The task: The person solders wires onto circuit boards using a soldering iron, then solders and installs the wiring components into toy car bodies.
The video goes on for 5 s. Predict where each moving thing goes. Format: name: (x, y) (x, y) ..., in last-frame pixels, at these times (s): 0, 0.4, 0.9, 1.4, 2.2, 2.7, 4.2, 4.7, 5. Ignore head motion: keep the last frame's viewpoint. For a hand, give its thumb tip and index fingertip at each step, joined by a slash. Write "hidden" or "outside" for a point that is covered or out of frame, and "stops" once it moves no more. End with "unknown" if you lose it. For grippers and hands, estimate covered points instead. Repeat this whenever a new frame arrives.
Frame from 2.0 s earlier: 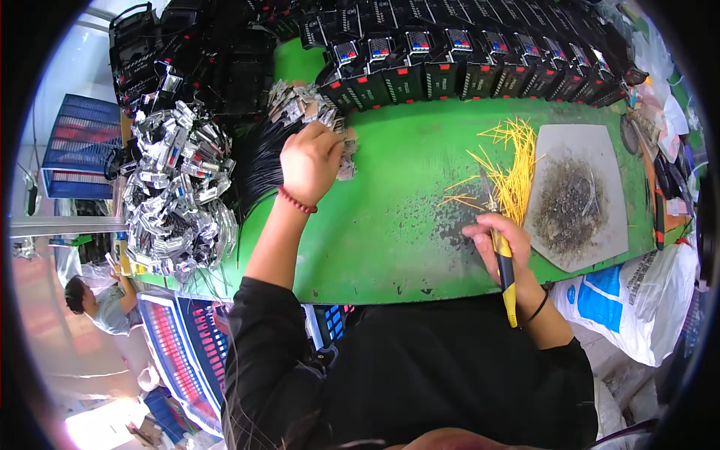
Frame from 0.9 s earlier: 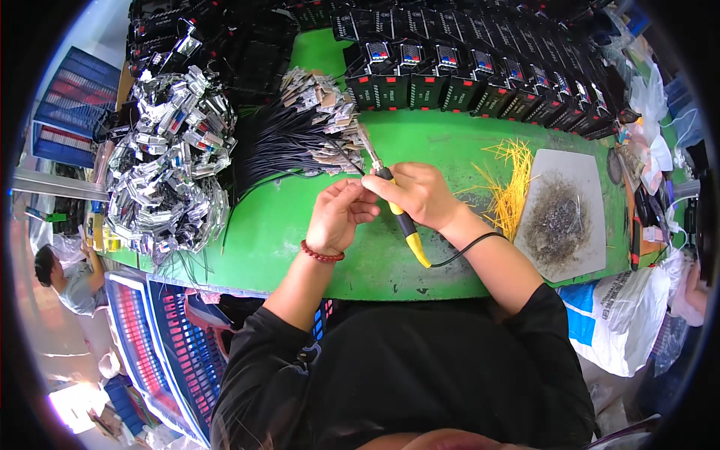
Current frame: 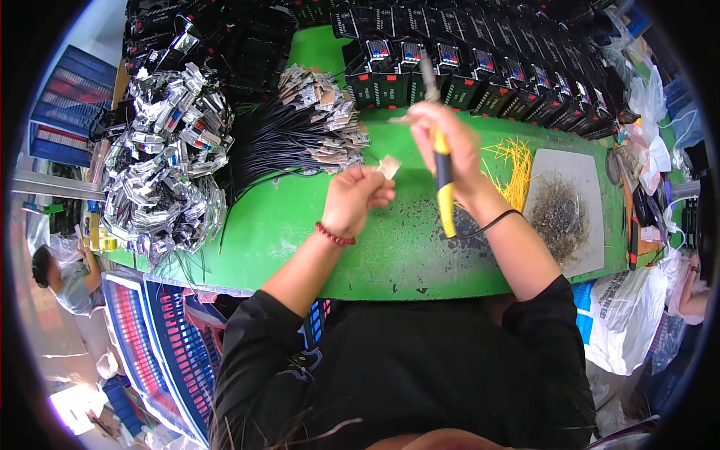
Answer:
yellow and black soldering iron: (441, 146) (566, 243) (510, 254) (530, 256) (591, 262) (590, 256) (524, 279) (532, 280) (533, 279)
small circuit board with black lead: (399, 119) (531, 227) (469, 240) stops
left hand: (375, 171)/(382, 175) (425, 216)/(430, 185) (399, 240)/(407, 231) (439, 227)/(442, 220) (452, 238)/(457, 233) (442, 248)/(447, 243) (453, 245)/(453, 244) (451, 206)/(450, 204) (452, 204)/(452, 201)
right hand: (414, 132)/(412, 114) (535, 225)/(555, 215) (490, 238)/(495, 228) (507, 240)/(512, 223) (580, 240)/(585, 240) (579, 237)/(584, 237) (501, 273)/(511, 263) (512, 273)/(521, 263) (513, 272)/(522, 262)

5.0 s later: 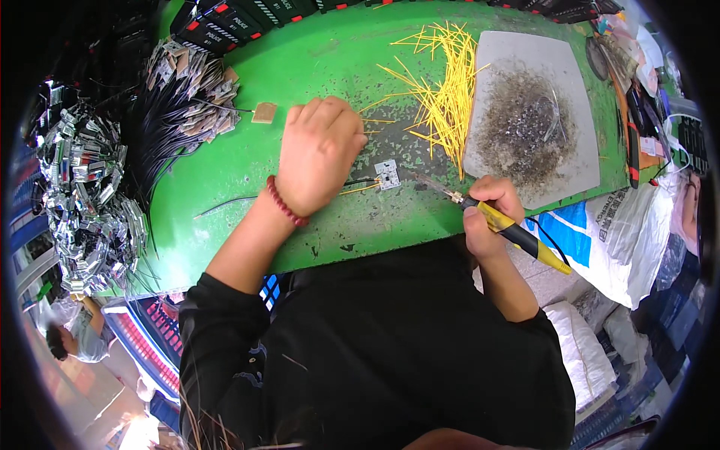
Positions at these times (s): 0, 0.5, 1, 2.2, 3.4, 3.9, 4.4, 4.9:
yellow and black soldering iron: (493, 217) (494, 214) (486, 222) (445, 195) (455, 185) (636, 297) (627, 171) (431, 160)
chrome toy light assembly with black wires: hidden hidden hidden hidden (61, 212) (124, 167) hidden (284, 73)
short yellow wire: hidden hidden (375, 180) hidden (358, 189) stops
left hand: (356, 135)/(352, 132) (355, 128)/(348, 128) (371, 192)/(367, 191) (385, 191)/(378, 184) (54, 220)/(53, 222) (99, 133)/(84, 117) unknown
right hand: (461, 210)/(474, 195) (464, 205)/(476, 192) (455, 214)/(468, 199) (411, 176)/(403, 163) (425, 169)/(422, 152) (626, 270)/(651, 250) (565, 84)/(607, 46) (357, 136)/(368, 108)

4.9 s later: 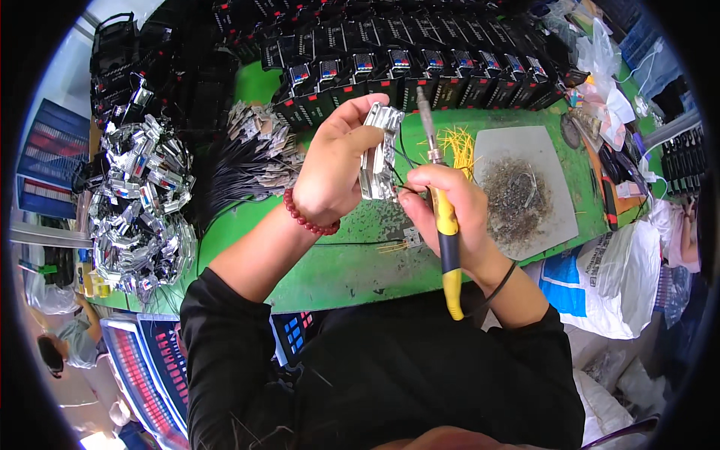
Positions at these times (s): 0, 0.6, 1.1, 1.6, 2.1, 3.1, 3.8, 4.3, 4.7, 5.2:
yellow and black soldering iron: (443, 207) (480, 234) (491, 236) (459, 244) (460, 233) (466, 249) (571, 247) (563, 249) (563, 248) (507, 258)
chrome toy light assembly with black wires: (380, 155) (324, 208) (325, 203) (299, 205) stops
left hand: (381, 133)/(385, 101) (316, 194)/(313, 172) (313, 183)/(314, 165) (406, 240)/(410, 216) (419, 238)/(427, 230) (416, 239)/(416, 235) (405, 242)/(409, 237) (399, 239)/(400, 237) (401, 238)/(402, 235) (408, 240)/(404, 237)
right hand: (404, 197)/(415, 178) (465, 218)/(462, 209) (471, 217)/(471, 205) (438, 231)/(433, 220) (440, 220)/(439, 206) (435, 239)/(447, 219) (561, 227)/(556, 218) (549, 231)/(554, 235) (551, 231)/(554, 234) (485, 251)/(494, 246)

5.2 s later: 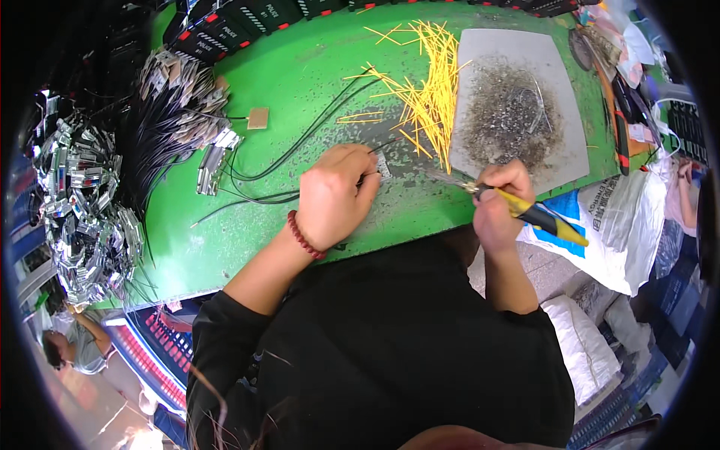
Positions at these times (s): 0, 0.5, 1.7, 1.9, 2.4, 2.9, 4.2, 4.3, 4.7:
yellow and black soldering iron: (509, 202) (477, 205) (474, 206) (472, 204) (472, 203) (473, 206) (442, 171) (448, 173) (446, 181)
left hand: (372, 175)/(367, 172) (375, 172)/(370, 171) (375, 169)/(370, 168) (374, 169)/(371, 168) (375, 168)/(371, 166) stops
right hand: (479, 192)/(491, 185) (444, 194)/(459, 186) (439, 194)/(453, 185) (437, 193)/(451, 186) (437, 193)/(452, 184) (439, 196)/(456, 186) (403, 154)/(408, 131) (406, 153)/(413, 130) (406, 161)/(413, 137)

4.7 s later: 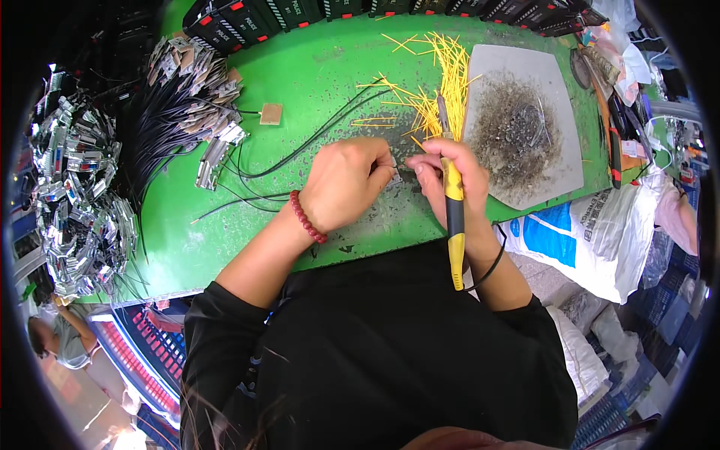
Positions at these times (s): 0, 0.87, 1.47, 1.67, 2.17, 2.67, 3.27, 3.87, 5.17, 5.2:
yellow and black soldering iron: (452, 188) (469, 190) (481, 219) (476, 218) (473, 216) (477, 217) (476, 217) (474, 215) (480, 220) (480, 219)
left hand: (387, 169)/(381, 165) (383, 171)/(380, 170) (381, 177)/(378, 177) (381, 176)/(378, 176) (380, 176)/(377, 176) (380, 175)/(377, 175) (382, 173)/(378, 171) (383, 171)/(380, 169) (372, 149)/(367, 142) (369, 136)/(362, 127)
right hand: (414, 167)/(424, 144) (435, 168)/(437, 145) (453, 208)/(468, 196) (447, 207)/(462, 198) (439, 205)/(454, 198) (448, 205)/(461, 198) (445, 205)/(461, 197) (444, 203)/(459, 195) (449, 209)/(465, 198) (450, 209)/(466, 198)

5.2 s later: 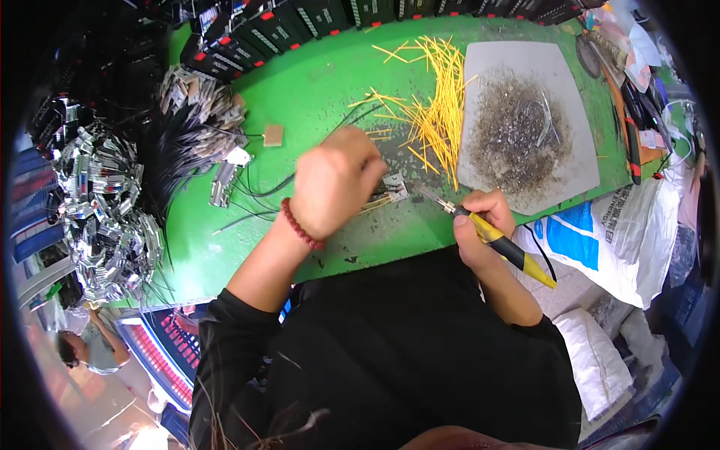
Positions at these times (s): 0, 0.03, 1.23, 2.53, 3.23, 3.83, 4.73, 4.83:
yellow and black soldering iron: (484, 228) (483, 227) (463, 176) (458, 183) (432, 196) (417, 179) (392, 188) (399, 186)
small circuit board with black lead: (395, 187) (395, 187) (395, 187) (395, 187) (395, 189) (392, 188) (375, 197) (375, 195)
left hand: (371, 162)/(365, 156) (366, 149)/(358, 142) (365, 166)/(363, 158) (373, 182)/(368, 178) (376, 202)/(371, 199) (381, 204)/(378, 201) (358, 210)/(353, 208) (362, 209)/(357, 205)
right hand: (450, 218)/(467, 206) (452, 218)/(468, 206) (428, 159)/(419, 138) (408, 168)/(421, 140) (419, 195)/(396, 177) (407, 188)/(387, 170) (390, 200)/(362, 190) (388, 192)/(366, 174)

